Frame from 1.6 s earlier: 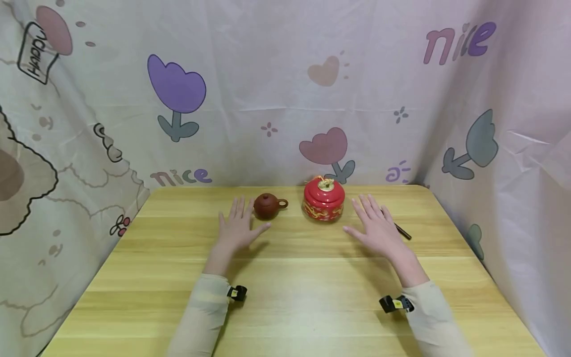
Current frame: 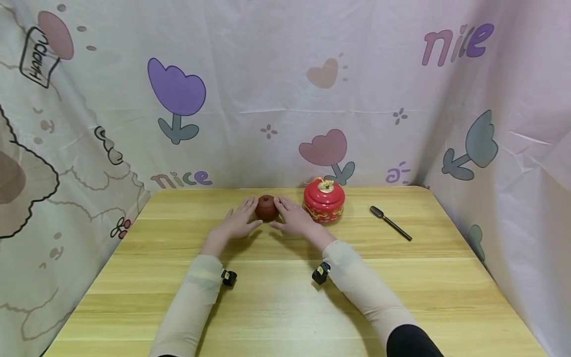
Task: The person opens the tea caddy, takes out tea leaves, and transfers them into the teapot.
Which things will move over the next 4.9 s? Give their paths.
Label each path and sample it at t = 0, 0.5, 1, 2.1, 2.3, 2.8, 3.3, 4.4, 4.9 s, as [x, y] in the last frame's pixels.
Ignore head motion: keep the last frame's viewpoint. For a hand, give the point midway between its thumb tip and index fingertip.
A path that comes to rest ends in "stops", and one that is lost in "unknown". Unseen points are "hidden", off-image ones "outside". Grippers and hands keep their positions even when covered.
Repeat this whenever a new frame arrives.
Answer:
brown clay teapot: [267, 210] [267, 214] [269, 220] [284, 234] [288, 236] [303, 241] [314, 247] stops
brown clay teapot lid: [267, 201] [267, 205] [269, 210] [284, 224] [288, 225] [302, 232] [314, 238] stops
right hand: [266, 212] [267, 217] [270, 224] [287, 242] [292, 245] unknown

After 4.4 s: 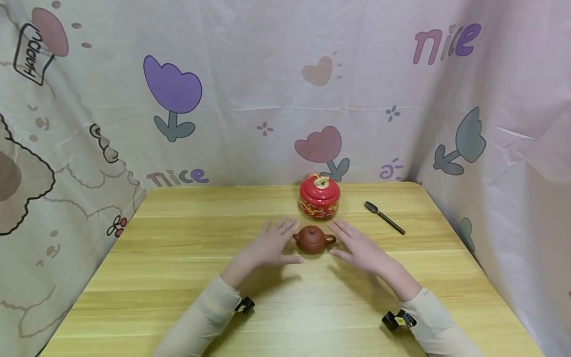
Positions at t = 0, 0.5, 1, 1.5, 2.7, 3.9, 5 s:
brown clay teapot lid: [311, 233] [311, 233] [311, 233] [311, 233] [310, 233] [318, 229] [350, 228]
left hand: [296, 242] [289, 227] [290, 220] [298, 225] [305, 236] unknown
right hand: [325, 238] [331, 229] [332, 220] [322, 216] [308, 233] [316, 228] [348, 227]

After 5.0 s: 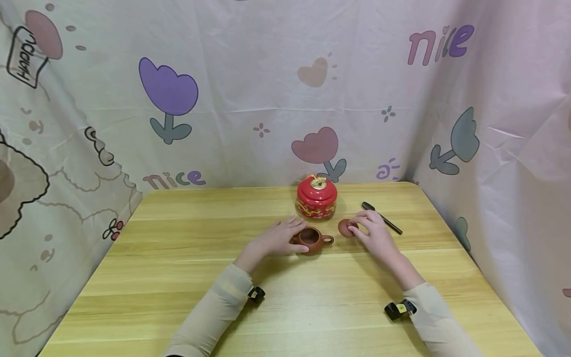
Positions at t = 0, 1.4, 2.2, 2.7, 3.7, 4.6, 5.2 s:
brown clay teapot lid: [347, 228] [349, 240] stops
right hand: [345, 227] [346, 240] [347, 241] [348, 238] [344, 217] [331, 188] [328, 191]

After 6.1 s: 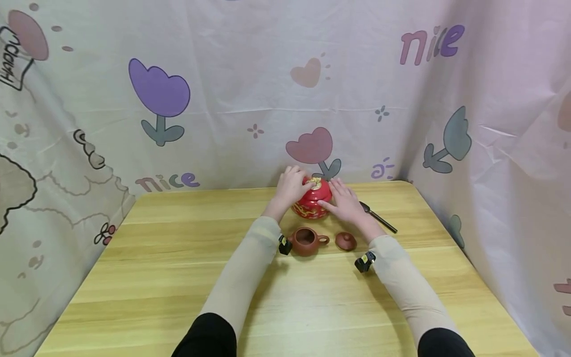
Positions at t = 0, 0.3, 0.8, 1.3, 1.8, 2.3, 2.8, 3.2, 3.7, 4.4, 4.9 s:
red tea caddy lid with gold tassel: [315, 188] [315, 188] [315, 188] [314, 186] [308, 182] [294, 187] [282, 193] [274, 197] [270, 204] [268, 208] [268, 209]
left hand: [307, 182] [307, 183] [308, 182] [307, 180] [299, 177] [284, 181] [272, 187] [263, 193] [259, 199] [259, 204] [258, 205]

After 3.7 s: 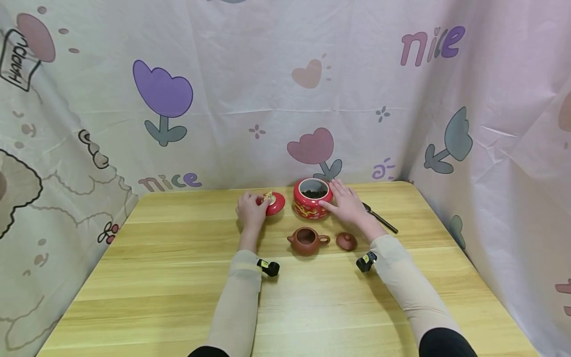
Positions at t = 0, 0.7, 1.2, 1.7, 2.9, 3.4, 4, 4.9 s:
red tea caddy lid with gold tassel: [271, 203] [269, 207] [269, 209] [270, 208] [266, 209] [257, 204] stops
left hand: [260, 199] [260, 204] [260, 205] [260, 205] [258, 202] [262, 201] [282, 201] [302, 190]

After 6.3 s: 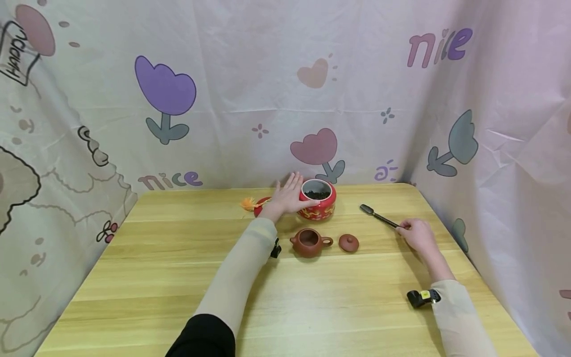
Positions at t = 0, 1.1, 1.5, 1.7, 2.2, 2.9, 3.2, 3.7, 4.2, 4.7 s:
dark wooden tea scoop: [383, 218] [368, 193] [357, 185] [352, 183] [343, 184] [334, 187] [331, 189] [333, 192] [336, 192] [341, 192]
right hand: [396, 230] [382, 200] [372, 191] [366, 189] [354, 186] [336, 184] [332, 186] [328, 190] [331, 192] [337, 192]

